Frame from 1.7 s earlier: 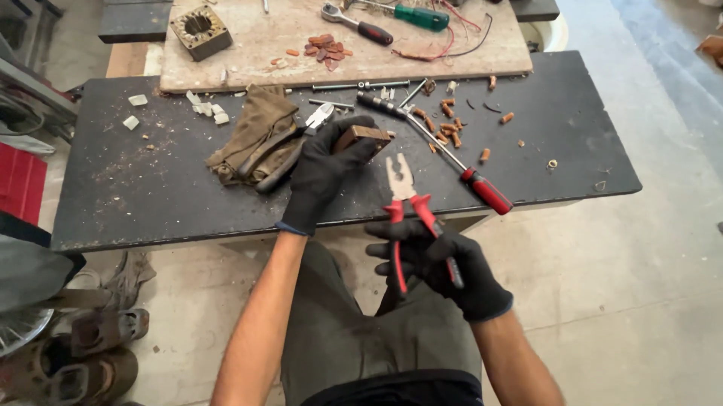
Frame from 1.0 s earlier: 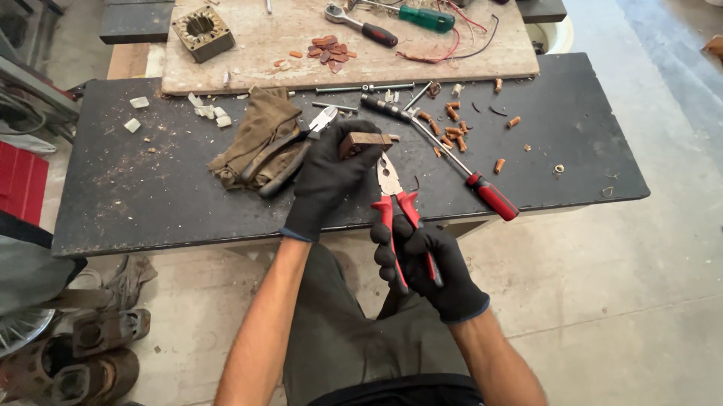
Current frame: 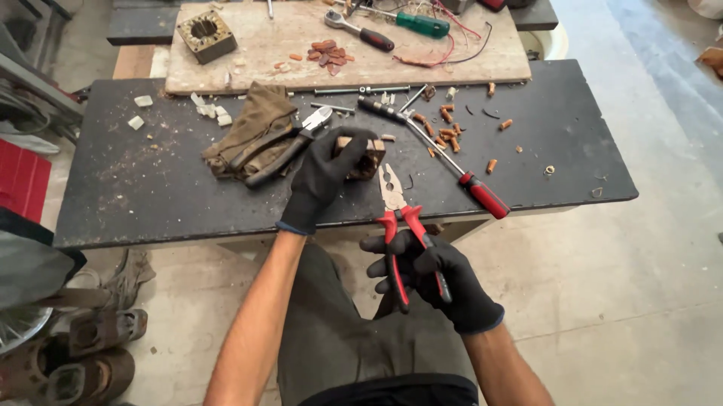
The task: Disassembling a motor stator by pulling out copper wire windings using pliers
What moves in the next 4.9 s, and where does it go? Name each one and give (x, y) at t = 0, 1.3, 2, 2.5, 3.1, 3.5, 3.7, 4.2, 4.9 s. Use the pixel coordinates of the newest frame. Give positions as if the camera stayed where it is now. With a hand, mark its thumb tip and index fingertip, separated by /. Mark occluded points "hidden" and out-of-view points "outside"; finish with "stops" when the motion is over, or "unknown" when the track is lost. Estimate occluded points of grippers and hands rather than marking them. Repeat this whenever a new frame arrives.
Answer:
red-handled combination pliers: (400, 219) (397, 287) (390, 212) (400, 208) (379, 217) (383, 221) (380, 224) (383, 256) (417, 208)
left hand: (373, 135)/(375, 130) (381, 144)/(373, 136) (372, 142)/(376, 136) (366, 143)/(376, 139) (376, 145)/(375, 139) (380, 153)/(380, 146) (381, 160)/(380, 149) (375, 148)/(375, 145) (354, 121)/(360, 136)
right hand: (419, 265)/(395, 247) (405, 269)/(409, 284) (403, 262)/(369, 235) (426, 247)/(397, 234) (369, 258)/(366, 254) (381, 267)/(393, 255) (374, 260)/(392, 266) (375, 293)/(374, 291) (448, 255)/(396, 222)

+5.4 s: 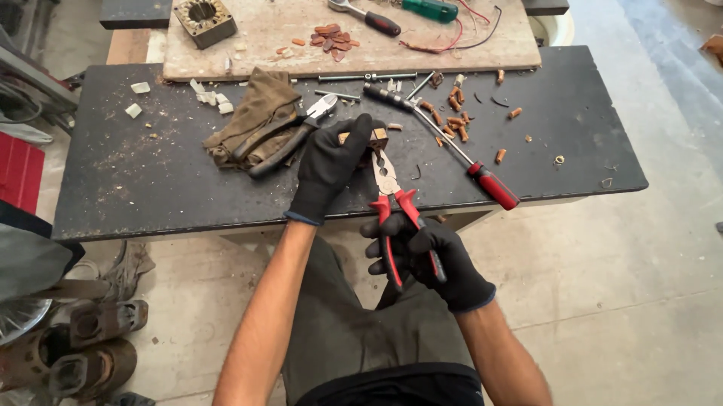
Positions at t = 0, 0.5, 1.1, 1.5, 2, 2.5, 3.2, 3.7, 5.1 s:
red-handled combination pliers: (393, 202) (390, 202) (394, 205) (410, 265) (395, 211) (396, 207) (408, 221) (488, 157) (400, 201)
short copper winding piece: hidden hidden hidden hidden hidden hidden (386, 164) (481, 105) (471, 102)
left hand: (373, 115)/(374, 125) (373, 118)/(370, 124) (377, 132)/(373, 132) (373, 118)/(372, 125) (371, 118)/(373, 130) (376, 122)/(376, 130) (369, 123)/(367, 130) (354, 98)/(352, 112) (357, 98)/(375, 109)
right hand: (416, 248)/(383, 229) (389, 248)/(382, 229) (395, 249)/(390, 235) (399, 290)/(391, 266) (410, 263)/(377, 235) (413, 254)/(387, 235) (432, 262)/(430, 258) (512, 197)/(498, 161) (428, 240)/(427, 227)

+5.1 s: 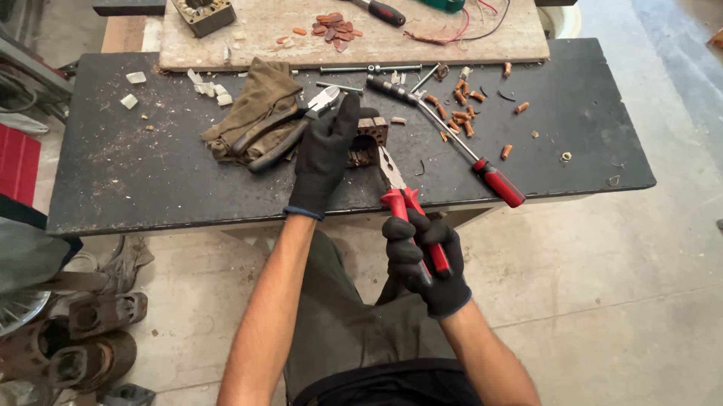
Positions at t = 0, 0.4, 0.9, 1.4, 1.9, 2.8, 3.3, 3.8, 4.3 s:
left hand: (359, 91)/(377, 102) (343, 122)/(345, 107) (347, 93)/(365, 101) (341, 96)/(361, 104) (345, 94)/(363, 104) (350, 96)/(355, 107) (345, 97)/(356, 114) (344, 104)/(352, 119) (342, 102)/(354, 126)
right hand: (430, 237)/(429, 224) (425, 246)/(411, 228) (389, 243)/(387, 231) (373, 233)/(371, 225) (371, 239)/(366, 238) (378, 235)/(373, 229) (372, 235)/(369, 229) (376, 230)/(368, 227) (378, 233)/(358, 231)

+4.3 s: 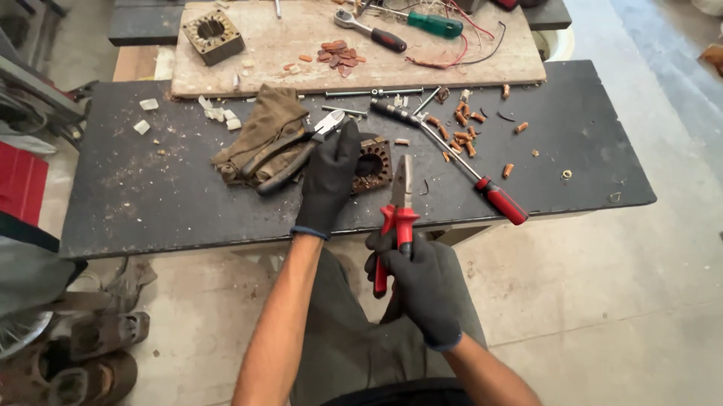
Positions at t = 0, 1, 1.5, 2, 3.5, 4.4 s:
red-handled combination pliers: (400, 215) (401, 213) (401, 214) (392, 246) (404, 237) (424, 252)
rusty square stator core: (368, 165) (370, 164) (373, 164) (372, 168) (383, 174) (403, 165)
left hand: (351, 126)/(362, 148) (355, 122)/(362, 136) (356, 122)/(365, 140) (338, 155)/(342, 122) (388, 142)/(387, 151) (383, 174)/(393, 136)
right hand: (388, 254)/(368, 252) (383, 243)/(375, 247) (380, 244)/(370, 241) (404, 292)/(393, 283) (435, 279)/(423, 264) (453, 291)/(391, 265)

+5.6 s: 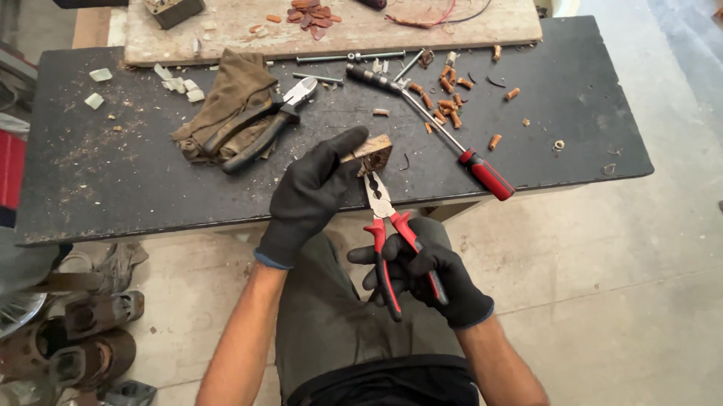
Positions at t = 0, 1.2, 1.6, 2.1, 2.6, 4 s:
red-handled combination pliers: (387, 224) (377, 226) (384, 220) (377, 229) (379, 242) (486, 180)
rusty square stator core: (368, 156) (366, 155) (369, 156) (367, 157) (370, 161) (390, 180)
left hand: (359, 165)/(362, 132) (357, 162)/(361, 128) (352, 162)/(362, 130) (351, 155)/(356, 124) (381, 156)/(381, 132) (394, 155)/(422, 155)
right hand: (413, 266)/(384, 252) (398, 265)/(375, 255) (403, 253)/(390, 243) (370, 263)/(372, 246) (380, 275)/(395, 247) (494, 222)/(460, 181)

